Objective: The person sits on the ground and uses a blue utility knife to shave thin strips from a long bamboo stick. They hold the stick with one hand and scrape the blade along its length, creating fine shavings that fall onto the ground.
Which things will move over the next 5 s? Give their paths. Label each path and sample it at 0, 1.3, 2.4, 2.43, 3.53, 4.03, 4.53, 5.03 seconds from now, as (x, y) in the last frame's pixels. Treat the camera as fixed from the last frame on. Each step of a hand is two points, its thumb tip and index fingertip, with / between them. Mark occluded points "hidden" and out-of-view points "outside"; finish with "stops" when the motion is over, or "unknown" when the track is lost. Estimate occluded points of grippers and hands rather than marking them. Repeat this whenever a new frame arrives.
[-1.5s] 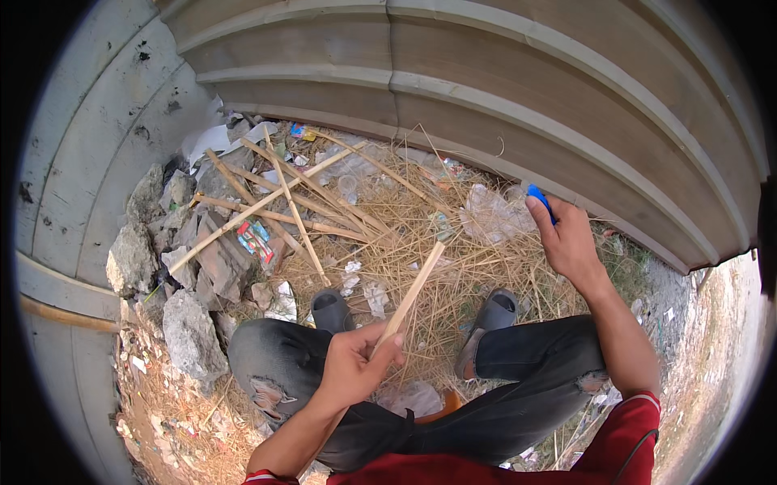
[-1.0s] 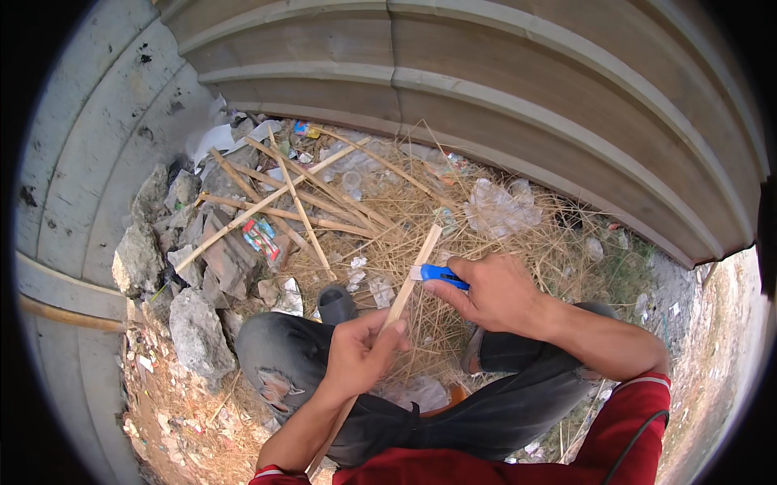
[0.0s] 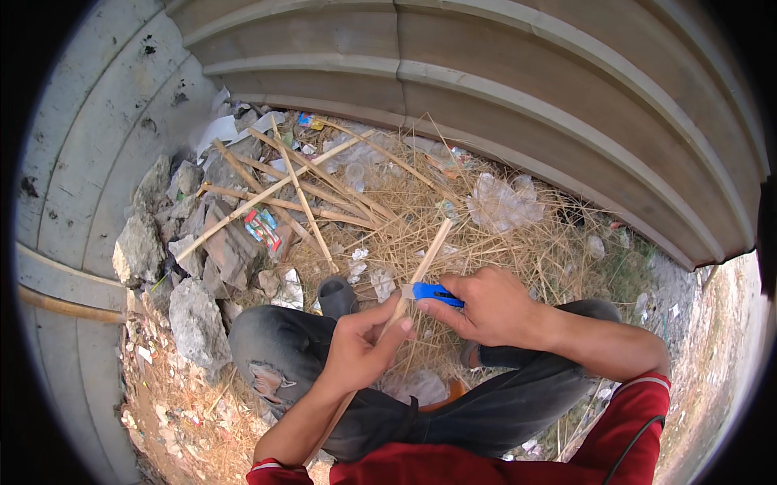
long flat bamboo stick: (399, 309) (384, 291) (378, 295) (377, 295) (381, 298) (387, 299) (390, 298) (397, 305)
blue utility knife: (436, 293) (413, 297) hidden hidden (691, 237) (463, 196) (429, 285) (489, 162)
left hand: (407, 322)/(408, 294) (375, 301)/(397, 294) (372, 302)/(389, 280) (372, 302)/(390, 280) (385, 308)/(389, 279) (390, 310)/(404, 288) (386, 306)/(406, 290) (395, 303)/(407, 287)
right hand: (427, 309)/(452, 300) (406, 311)/(433, 300) (472, 319)/(480, 311) (462, 320)/(474, 313) (733, 215)/(684, 244) (453, 214)/(468, 217) (422, 299)/(443, 293) (463, 186)/(481, 206)

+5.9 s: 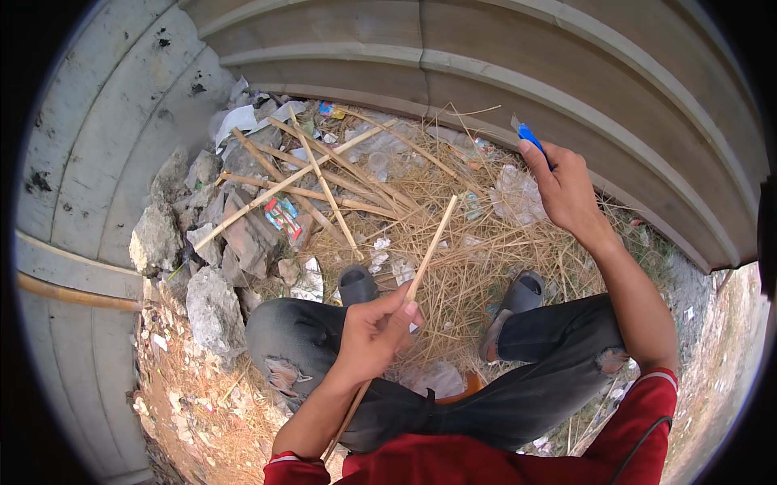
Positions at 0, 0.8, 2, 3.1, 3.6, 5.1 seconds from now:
long flat bamboo stick: (409, 297) (422, 312) (409, 302) (407, 310) (405, 305) (395, 315)
blue utility knife: (533, 143) (550, 130) (447, 295) (526, 151) (436, 301) (491, 174)
left hand: (412, 304)/(418, 279) (415, 312)/(432, 318) (420, 310)/(418, 283) (410, 312)/(405, 288) (413, 311)/(408, 285) (405, 318)/(400, 303)
right hand: (519, 145)/(529, 172) (533, 138)/(542, 164) (443, 305)/(468, 297) (502, 170)/(522, 190) (438, 304)/(466, 300) (469, 202)/(493, 210)

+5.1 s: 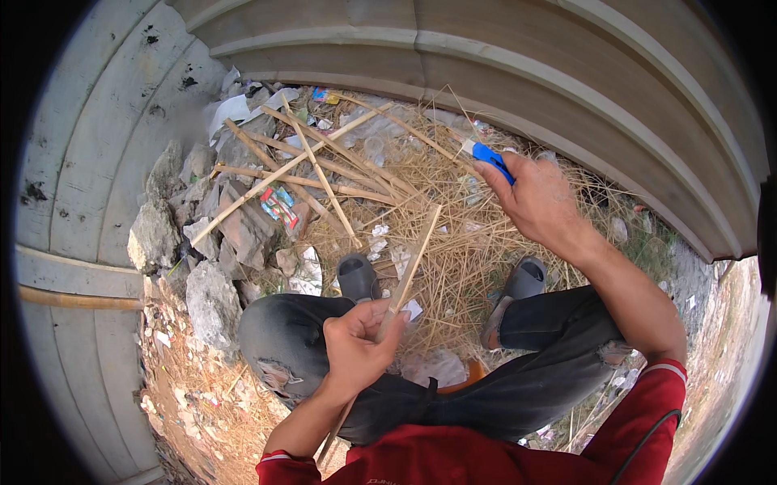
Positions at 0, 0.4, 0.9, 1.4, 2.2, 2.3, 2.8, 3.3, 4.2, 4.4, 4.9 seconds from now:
long flat bamboo stick: (393, 309) (394, 301) (390, 306) (396, 306) (400, 301) (405, 299) (402, 293) (411, 300) (408, 294) (401, 292) (408, 307)
blue utility knife: (492, 161) (428, 302) (531, 156) (515, 157) (465, 259) (439, 301) (485, 200) (499, 200) (463, 259) (452, 275) (540, 140)
left hand: (404, 312)/(399, 297) (401, 308)/(402, 292) (403, 311)/(397, 299) (404, 312)/(396, 299) (408, 307)/(412, 296) (409, 306)/(414, 295) (410, 299)/(421, 292) (413, 308)/(428, 304) (403, 298)/(430, 300) (398, 295)/(425, 298) (402, 309)/(426, 316)
right hand: (469, 191)/(494, 199) (426, 316)/(451, 299) (517, 160)/(536, 188) (493, 179)/(512, 193) (462, 273)/(485, 261) (441, 311)/(468, 295) (488, 195)/(509, 199) (461, 219)/(481, 228) (446, 286)/(453, 270) (444, 298)/(464, 280) (528, 145)/(536, 171)

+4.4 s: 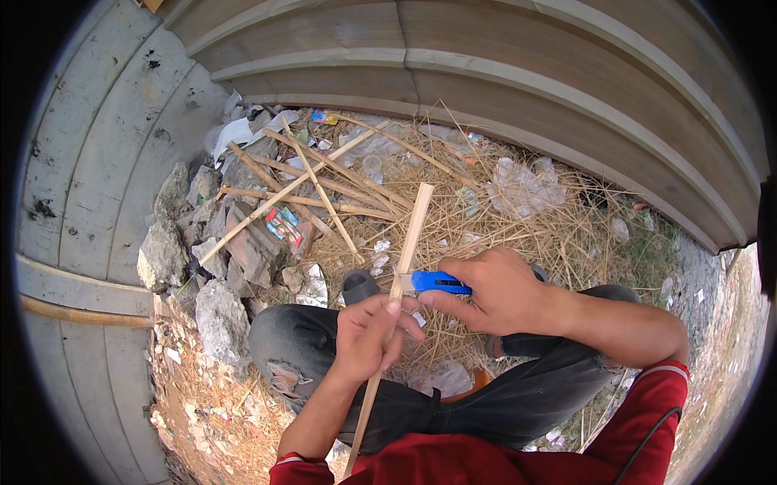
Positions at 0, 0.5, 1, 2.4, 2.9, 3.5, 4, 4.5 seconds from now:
long flat bamboo stick: (393, 301) (402, 315) (401, 307) (393, 295) (392, 295) (391, 292) (398, 293) (403, 298)
blue utility knife: (439, 283) (518, 146) (484, 206) hidden hidden (640, 317) (505, 197) (487, 203)
left hand: (390, 303)/(417, 305) (395, 316)/(420, 323) (390, 309)/(422, 316) (382, 297)/(414, 305) (383, 296)/(414, 304) (380, 296)/(412, 300) (385, 296)/(416, 290) (388, 298)/(427, 300)
right hand: (433, 304)/(453, 286) (505, 153)/(518, 177) (456, 227)/(465, 226) unknown

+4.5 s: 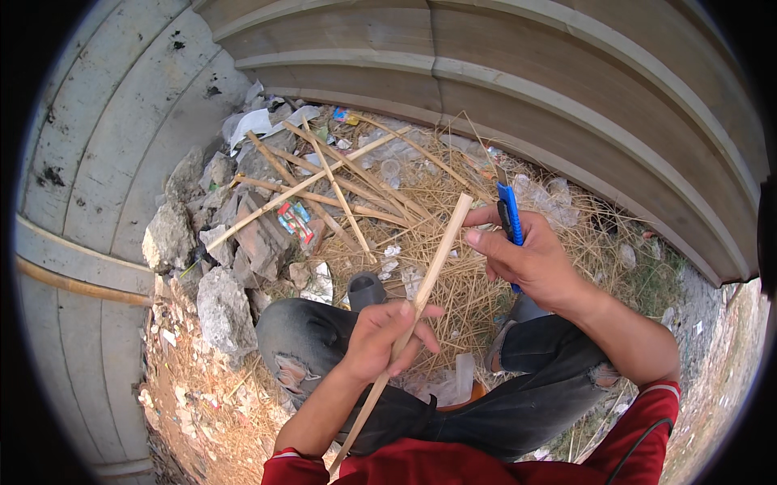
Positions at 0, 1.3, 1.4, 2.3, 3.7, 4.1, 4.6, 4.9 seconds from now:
long flat bamboo stick: (416, 306) (112, 279) (152, 272) (424, 299) (372, 256) (414, 254) (403, 262) (402, 264)
blue utility knife: (510, 221) (465, 248) (456, 259) (436, 267) (420, 239) (430, 260) (435, 274) (436, 321)
left hand: (403, 304)/(439, 310) (60, 322)/(59, 268) (113, 317)/(111, 258) (390, 400)/(418, 370) (394, 305)/(398, 286) (440, 324)/(441, 298) (424, 331)/(427, 301) (418, 333)/(422, 306)
right hand: (471, 236)/(465, 232) (432, 271)/(428, 279) (422, 273)/(418, 288) (404, 278)/(419, 292) (416, 250)/(433, 265) (412, 272)/(433, 284) (426, 288)/(450, 284) (430, 332)/(450, 325)

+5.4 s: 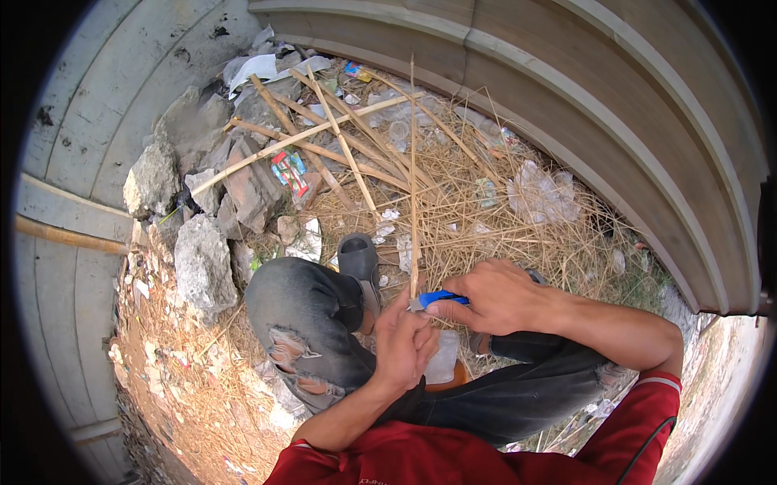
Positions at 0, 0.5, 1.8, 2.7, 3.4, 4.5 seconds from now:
long flat bamboo stick: (414, 230) (429, 241) (423, 235) (446, 236) (411, 287) (433, 283)
blue utility knife: (442, 298) (515, 162) (436, 303) (466, 216) (432, 239) (447, 337)
left hand: (424, 315)/(432, 283) (432, 350)/(436, 311) (412, 348)/(427, 319) (389, 429)/(400, 408) (413, 391)/(401, 319) (435, 347)/(441, 349)
right hand: (437, 307)/(457, 298) (512, 168)/(526, 195) (429, 315)/(449, 308) (440, 242)/(467, 220) (410, 254)/(430, 272) (439, 344)/(460, 349)

